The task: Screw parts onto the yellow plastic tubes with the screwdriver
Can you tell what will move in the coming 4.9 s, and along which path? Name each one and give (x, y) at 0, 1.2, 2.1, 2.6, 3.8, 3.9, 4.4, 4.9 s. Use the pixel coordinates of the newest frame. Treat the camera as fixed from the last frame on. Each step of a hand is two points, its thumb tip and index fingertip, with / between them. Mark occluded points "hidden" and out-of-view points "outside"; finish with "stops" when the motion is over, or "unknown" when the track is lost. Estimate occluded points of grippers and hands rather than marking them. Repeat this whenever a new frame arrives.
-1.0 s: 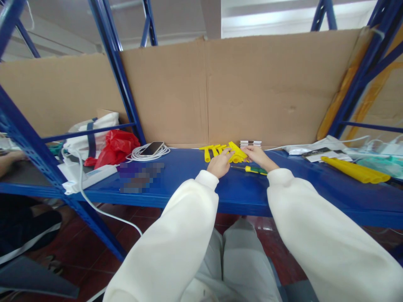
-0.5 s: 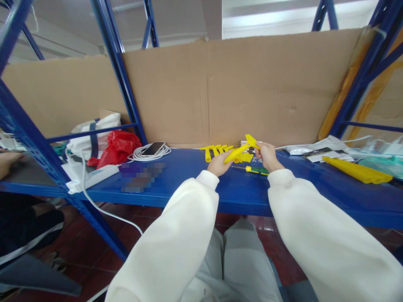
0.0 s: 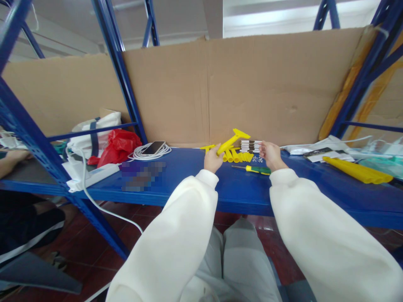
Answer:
yellow T-shaped plastic scraper handle: (230, 142) (201, 150) stops
yellow T-shaped plastic scraper handle: (350, 169) (350, 169) (350, 169) (350, 169) (350, 169) (350, 169) (350, 169) (335, 154)
left hand: (221, 153)/(221, 144) (207, 159)/(207, 155) (207, 162)/(207, 158) (204, 162)/(206, 158) (218, 158)/(224, 158) stops
right hand: (259, 140)/(260, 143) (252, 146)/(253, 148) (253, 147)/(253, 148) (250, 145)/(251, 148) (250, 148)/(250, 150) (250, 149)/(250, 150) (325, 162)/(329, 161) unknown

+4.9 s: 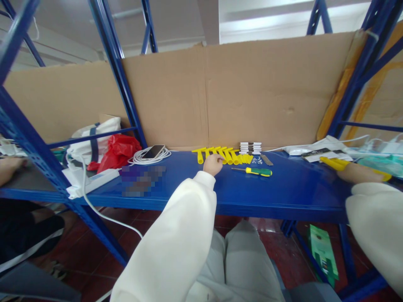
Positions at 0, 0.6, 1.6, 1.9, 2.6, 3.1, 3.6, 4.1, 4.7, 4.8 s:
yellow T-shaped plastic scraper handle: (332, 153) (302, 128) (238, 154) (237, 157) (226, 161) (224, 159) (225, 160) (214, 158) (215, 163) (216, 164)
black and white cardboard sleeve: hidden (284, 113) (225, 145) (227, 149) (223, 151) (222, 149) (223, 150) (234, 153) (250, 148) (252, 148)
left hand: (218, 160)/(225, 160) (216, 156)/(221, 152) (222, 149)/(224, 156) (222, 146)/(225, 152) unknown

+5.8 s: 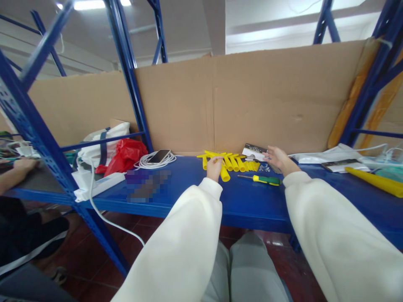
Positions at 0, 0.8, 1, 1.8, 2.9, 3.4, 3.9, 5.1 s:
black and white cardboard sleeve: (255, 152) (254, 156) (253, 156) (250, 163) (283, 156) (278, 160) (279, 159) (284, 160)
green and yellow screwdriver: (261, 180) (261, 180) (261, 180) (261, 180) (261, 180) (261, 180) (261, 180) (260, 170)
left hand: (221, 160)/(223, 158) (222, 160)/(226, 158) (222, 160)/(225, 158) (222, 160)/(224, 158) (222, 160)/(225, 158) (222, 160)/(225, 158) (226, 162)/(228, 158) (230, 164)/(228, 164)
right hand: (264, 148)/(267, 144) (260, 161)/(260, 159) (263, 159)/(261, 159) (258, 170)/(253, 162) (290, 153)/(290, 151) (282, 158)/(282, 155) (282, 158)/(283, 156) (258, 173)/(257, 171)

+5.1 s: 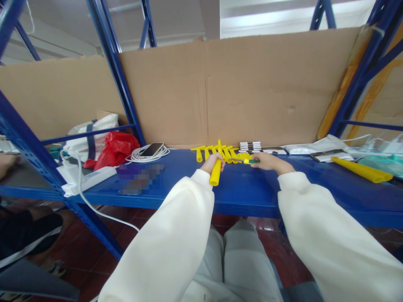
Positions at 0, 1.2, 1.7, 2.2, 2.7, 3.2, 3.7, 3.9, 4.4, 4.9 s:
left hand: (223, 156)/(221, 156) (225, 158)/(226, 160) (226, 160)/(226, 160) (229, 166)/(226, 162) (227, 166)/(230, 164) stops

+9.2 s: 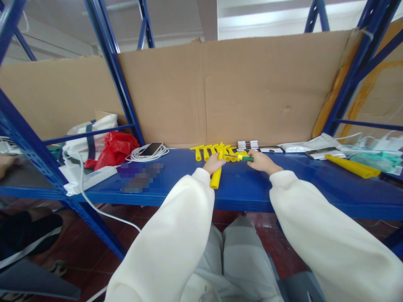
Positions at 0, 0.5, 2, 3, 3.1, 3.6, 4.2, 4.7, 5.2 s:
yellow T-shaped plastic scraper handle: (217, 171) (217, 172) (217, 172) (218, 172) (219, 173) (223, 174) (222, 174) (221, 173) (229, 171)
green and yellow screwdriver: (245, 159) (245, 158) (246, 160) (242, 163) (240, 165) stops
left hand: (224, 162)/(226, 161) (224, 162)/(226, 160) (224, 163)/(226, 161) (225, 162)/(226, 159) (226, 163)/(228, 160) (233, 167)/(235, 164) (230, 167)/(232, 165) (229, 167)/(230, 165) (238, 163)/(239, 160)
right hand: (247, 162)/(246, 157) (248, 162)/(246, 156) (249, 163)/(247, 157) (247, 165)/(243, 163) (244, 166)/(240, 165) (235, 158)/(234, 158) (239, 156)/(236, 157) (262, 158)/(260, 159) (259, 158)/(256, 158)

